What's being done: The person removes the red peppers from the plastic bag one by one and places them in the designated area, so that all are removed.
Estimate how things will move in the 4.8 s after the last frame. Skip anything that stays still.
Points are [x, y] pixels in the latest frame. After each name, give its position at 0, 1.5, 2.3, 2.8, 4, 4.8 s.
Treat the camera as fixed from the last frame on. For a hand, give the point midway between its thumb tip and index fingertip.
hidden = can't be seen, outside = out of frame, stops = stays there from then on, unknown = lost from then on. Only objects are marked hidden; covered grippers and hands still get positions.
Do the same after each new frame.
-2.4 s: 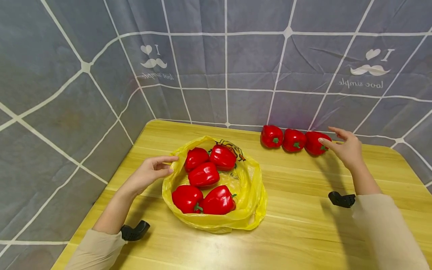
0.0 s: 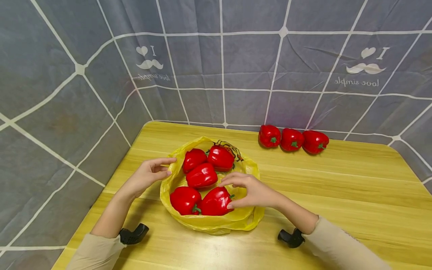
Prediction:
red bell pepper: [216, 202] [216, 202] [217, 200] [223, 190] [257, 161] [270, 153]
right hand: [220, 197] [217, 202] [220, 197] [227, 188] [263, 158] [277, 150]

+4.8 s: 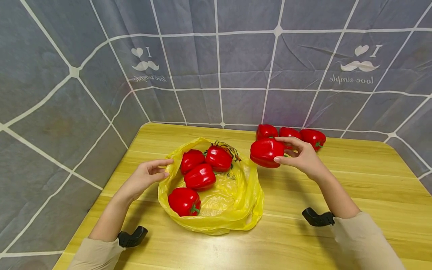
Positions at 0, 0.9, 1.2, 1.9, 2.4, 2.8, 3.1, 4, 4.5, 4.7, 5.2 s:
right hand: [274, 148] [273, 149] [272, 150] [266, 148] [265, 148] [265, 148] [266, 147] [255, 150] [231, 165] [221, 167] [205, 164]

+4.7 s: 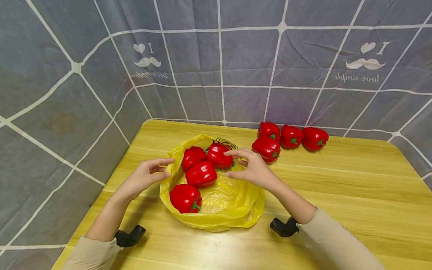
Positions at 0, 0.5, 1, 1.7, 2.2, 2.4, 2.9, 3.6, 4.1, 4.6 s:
red bell pepper: [201, 173] [201, 173] [201, 173] [201, 174] [201, 175] [201, 175] [201, 174] [208, 167] [225, 156] [249, 148]
right hand: [222, 164] [206, 161] [199, 165] [199, 174] [200, 177] [200, 177] [200, 176] [207, 168] [226, 155] [250, 145]

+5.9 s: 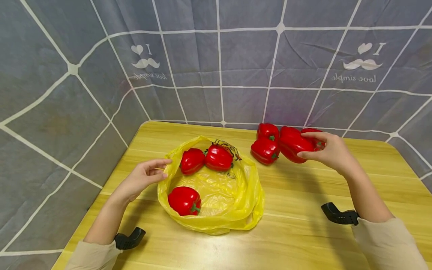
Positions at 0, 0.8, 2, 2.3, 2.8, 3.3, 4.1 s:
red bell pepper: [298, 146] [302, 157] [297, 161] [295, 158] stops
right hand: [298, 144] [304, 154] [297, 157] [295, 155] [292, 153] [291, 152] [276, 151]

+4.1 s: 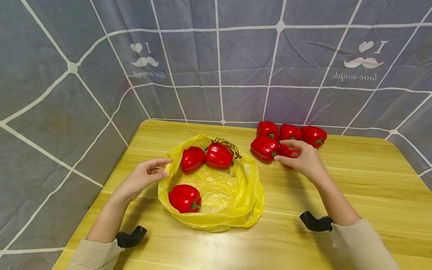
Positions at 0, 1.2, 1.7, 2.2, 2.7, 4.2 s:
red bell pepper: [185, 199] [185, 199] [185, 199] [185, 199] [184, 199] [209, 187]
right hand: [276, 150] [209, 186] [189, 195] [178, 199] [177, 201] [206, 188]

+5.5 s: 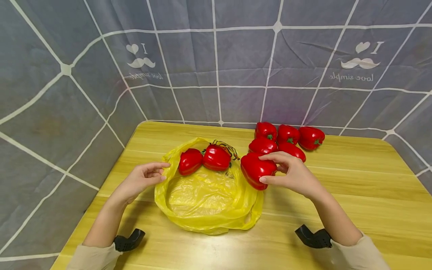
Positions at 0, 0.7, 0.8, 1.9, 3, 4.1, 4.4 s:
red bell pepper: [258, 170] [280, 165] [282, 164] [305, 161] [323, 160] [322, 168] [321, 168]
right hand: [258, 169] [281, 163] [284, 163] [307, 159] [328, 158] [325, 165] [323, 164]

